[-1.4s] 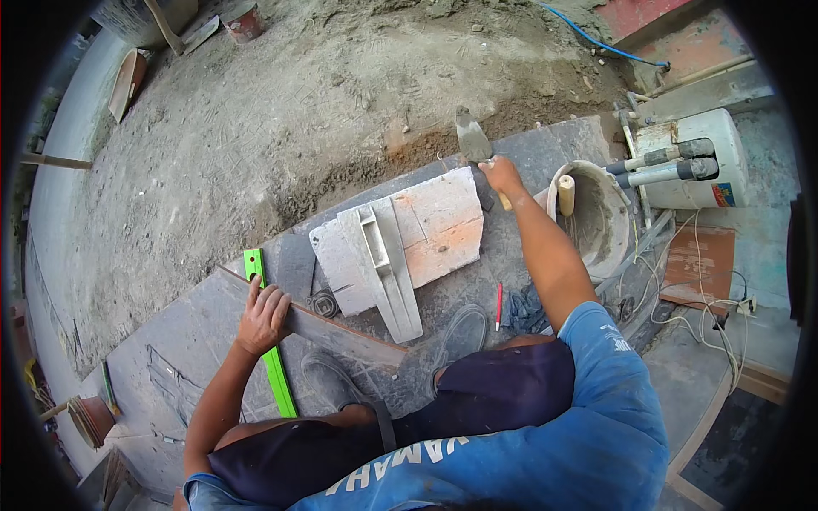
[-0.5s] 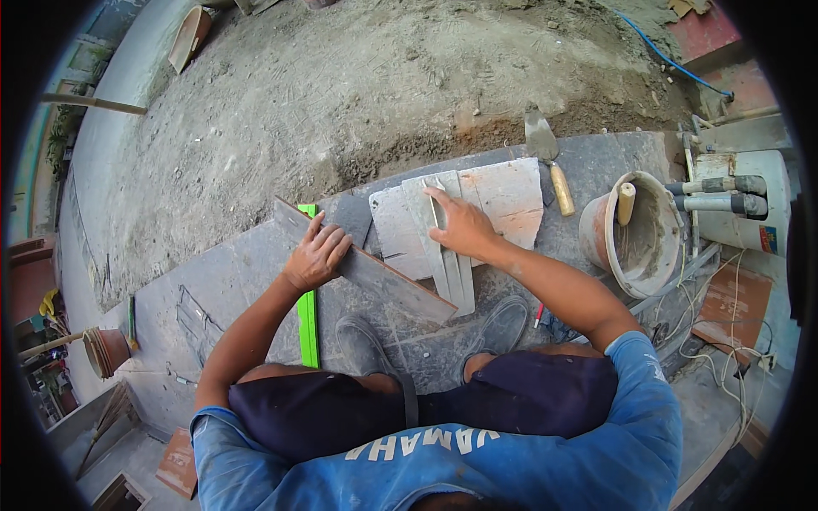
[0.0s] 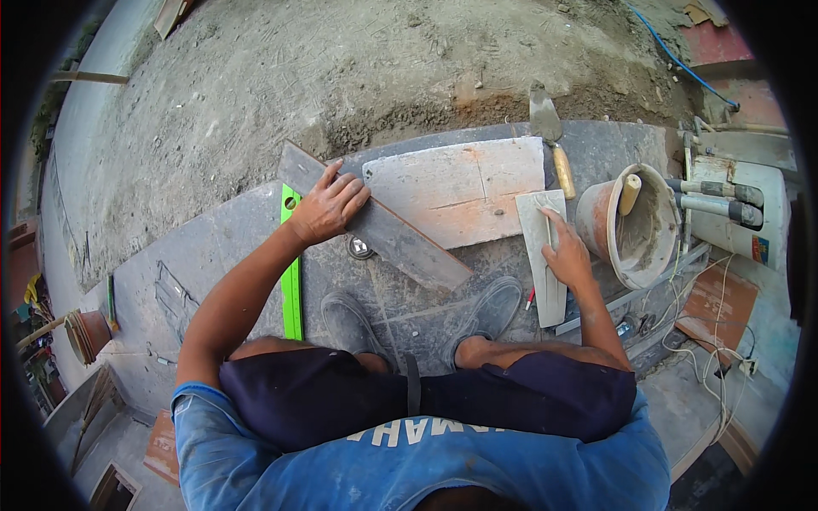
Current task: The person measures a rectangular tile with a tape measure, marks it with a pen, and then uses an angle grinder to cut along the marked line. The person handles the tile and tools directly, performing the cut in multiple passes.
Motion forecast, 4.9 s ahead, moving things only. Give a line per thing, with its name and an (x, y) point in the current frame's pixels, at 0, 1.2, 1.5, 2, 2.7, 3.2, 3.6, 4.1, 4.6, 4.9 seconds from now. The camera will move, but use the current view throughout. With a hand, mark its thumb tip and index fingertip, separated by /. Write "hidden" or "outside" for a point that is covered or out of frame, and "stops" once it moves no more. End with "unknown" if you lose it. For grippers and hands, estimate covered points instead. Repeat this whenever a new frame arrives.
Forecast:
gray plastic plastering float: (544, 255) (557, 291) (554, 289) (545, 283) (554, 275) stops
long dark gray tile: (378, 227) (429, 216) (424, 221) (420, 222) (430, 223) (449, 253) (439, 190) (445, 201) (446, 207) (449, 208)
left hand: (352, 211)/(368, 189) (424, 251)/(412, 198) (424, 253)/(411, 198) (428, 257)/(416, 193) (343, 245)/(342, 230) (365, 272)/(365, 265) (347, 207)/(345, 208) (356, 216)/(351, 217) (363, 221)/(352, 226) (328, 208)/(323, 220)
right hand: (549, 249)/(548, 209) (559, 285)/(567, 250) (558, 286)/(566, 251) (552, 257)/(568, 229) (509, 221)/(523, 199) (523, 243)/(538, 222) (516, 181)/(533, 165) (522, 190)/(540, 172) (526, 205)/(546, 190) (558, 200)/(574, 190)

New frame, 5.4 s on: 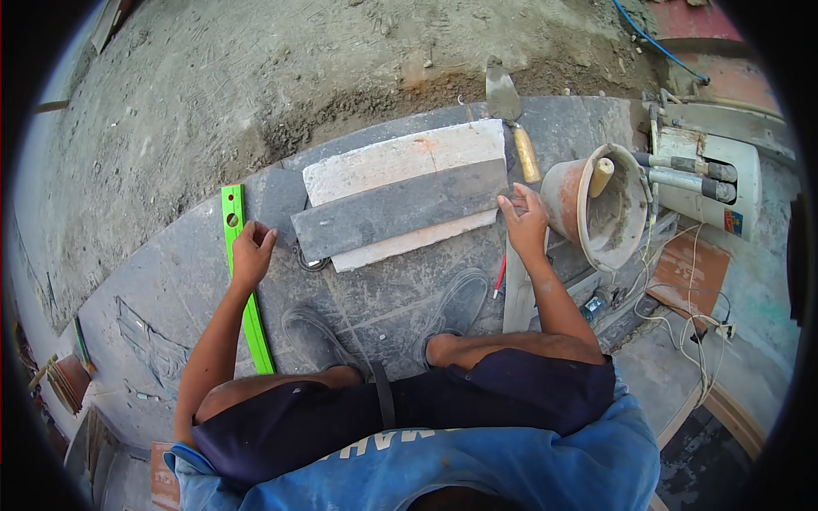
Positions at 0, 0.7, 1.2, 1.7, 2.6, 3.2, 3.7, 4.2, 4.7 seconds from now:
tape measure with yellow blade: (312, 259) (312, 259) (313, 308) (418, 243) (491, 165) stops
left hand: (275, 232)/(264, 236) (319, 272)/(304, 238) (300, 333)/(301, 307) (400, 271)/(387, 230) (292, 213)/(288, 216) (288, 211)/(288, 208) (278, 209)/(280, 204) unknown
right hand: (502, 199)/(518, 184) (522, 229)/(531, 222) (475, 266)/(485, 258) (398, 260)/(391, 212) (489, 173)/(472, 152) (489, 170)/(473, 149) (481, 170)/(467, 149) stops

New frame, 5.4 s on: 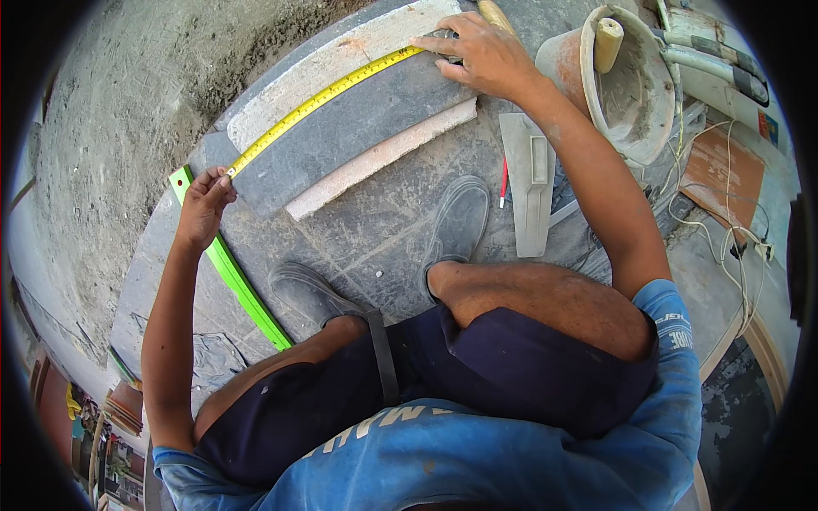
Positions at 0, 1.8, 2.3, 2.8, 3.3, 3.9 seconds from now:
tape measure with yellow blade: (441, 42) (473, 96) (477, 95) (474, 94) (510, 76) (512, 74)
left hand: (225, 178)/(228, 173) (286, 175)/(284, 165) (290, 181)/(280, 180) (385, 129)/(378, 120) stops
right hand: (442, 58)/(414, 39) (476, 113)/(446, 89) (478, 111)/(449, 89) (472, 113)/(442, 89) (513, 85)/(505, 63) (506, 81)/(504, 52)

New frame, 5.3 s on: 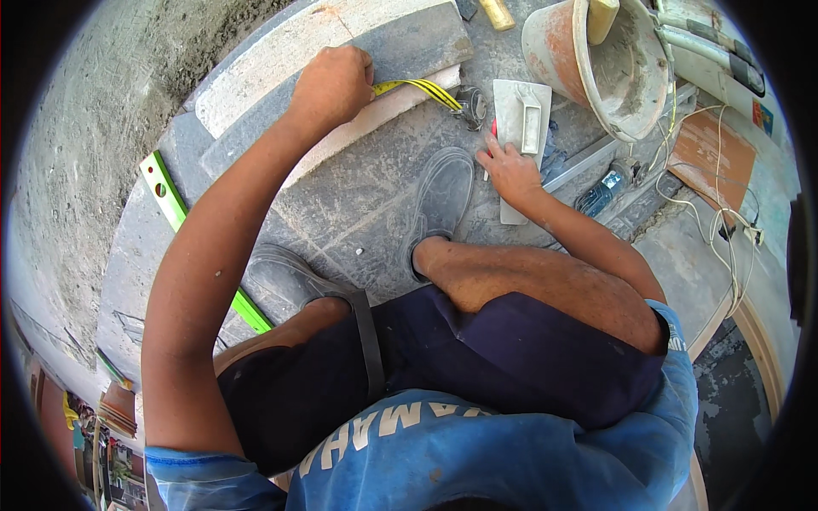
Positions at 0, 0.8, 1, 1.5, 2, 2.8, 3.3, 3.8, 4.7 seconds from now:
red pen with white end: (491, 148) (471, 162) (489, 149) (430, 133) (429, 126) (436, 121) (435, 116) stops
left hand: (363, 92)/(360, 86) (364, 90)/(356, 84) (365, 92)/(357, 84) (361, 74)/(360, 77) unknown
right hand: (493, 166)/(487, 157) (474, 170)/(468, 159) (475, 146)/(478, 139) (396, 116)/(404, 102) (399, 112)/(405, 100) (401, 107)/(406, 101) (397, 102)/(409, 100) stops

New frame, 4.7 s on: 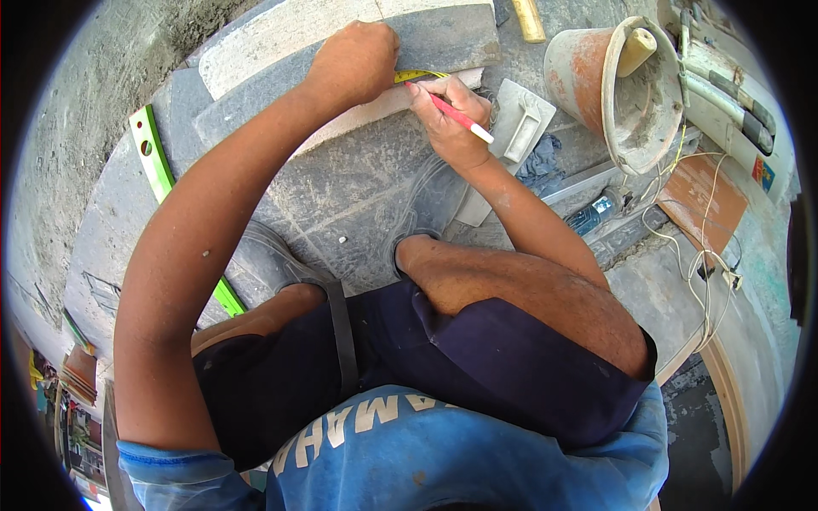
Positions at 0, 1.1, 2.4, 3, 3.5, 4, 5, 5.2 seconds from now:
tape measure with yellow blade: (482, 97) (480, 121) (349, 221) (163, 207) (139, 209) (143, 201) stops
red pen with white end: (450, 111) (487, 134) (388, 184) (408, 151) (423, 143) (449, 148) (396, 168) (412, 166)
short dark gray tile offcut: (184, 100) (184, 100) (184, 100) (184, 100) (184, 100) (190, 104) (286, 109) (348, 93)
left hand: (383, 72)/(376, 64) (390, 131)/(390, 124) (306, 240)/(298, 189) (178, 213)/(162, 202) (156, 185)/(128, 181) (228, 132)/(185, 104) (334, 132)/(242, 87) (384, 125)/(282, 74)
right hand: (413, 90)/(429, 95) (454, 134)/(490, 111) (355, 228)/(339, 182) (368, 174)/(352, 139) (381, 154)/(372, 127) (407, 154)/(403, 125) (350, 208)/(362, 145) (371, 164)/(392, 136)

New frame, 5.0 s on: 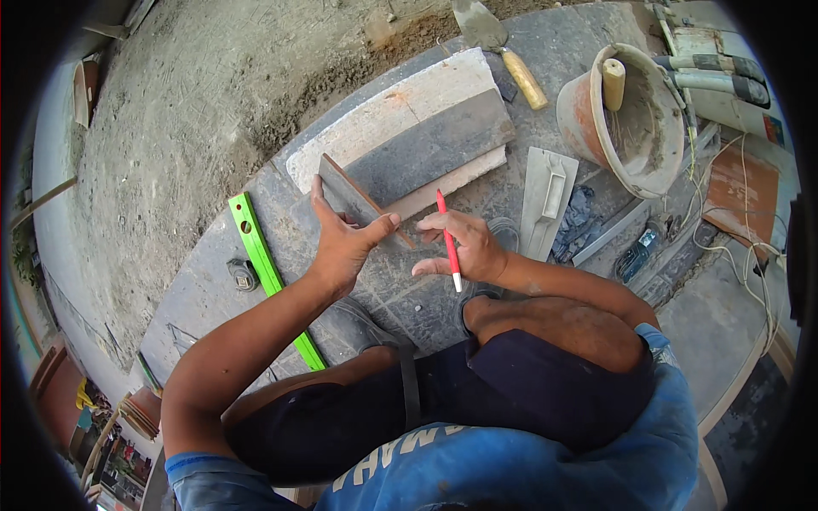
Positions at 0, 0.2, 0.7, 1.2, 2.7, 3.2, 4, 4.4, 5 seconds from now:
red pen with white end: (449, 240) (462, 237) (476, 246) (434, 208) (466, 209) stops
short dark gray tile offcut: (362, 204) (401, 190) (418, 212) (325, 244) (415, 163) stops
left hand: (398, 218)/(322, 185) (436, 207)/(351, 174) (372, 189)/(374, 168) (283, 218)/(294, 211) (384, 133)/(379, 118) (386, 133)/(385, 116) stops
right hand: (418, 275)/(421, 225) (430, 240)/(442, 216) (447, 250)/(454, 228) (411, 240)/(414, 191) (437, 211)/(455, 197) stops

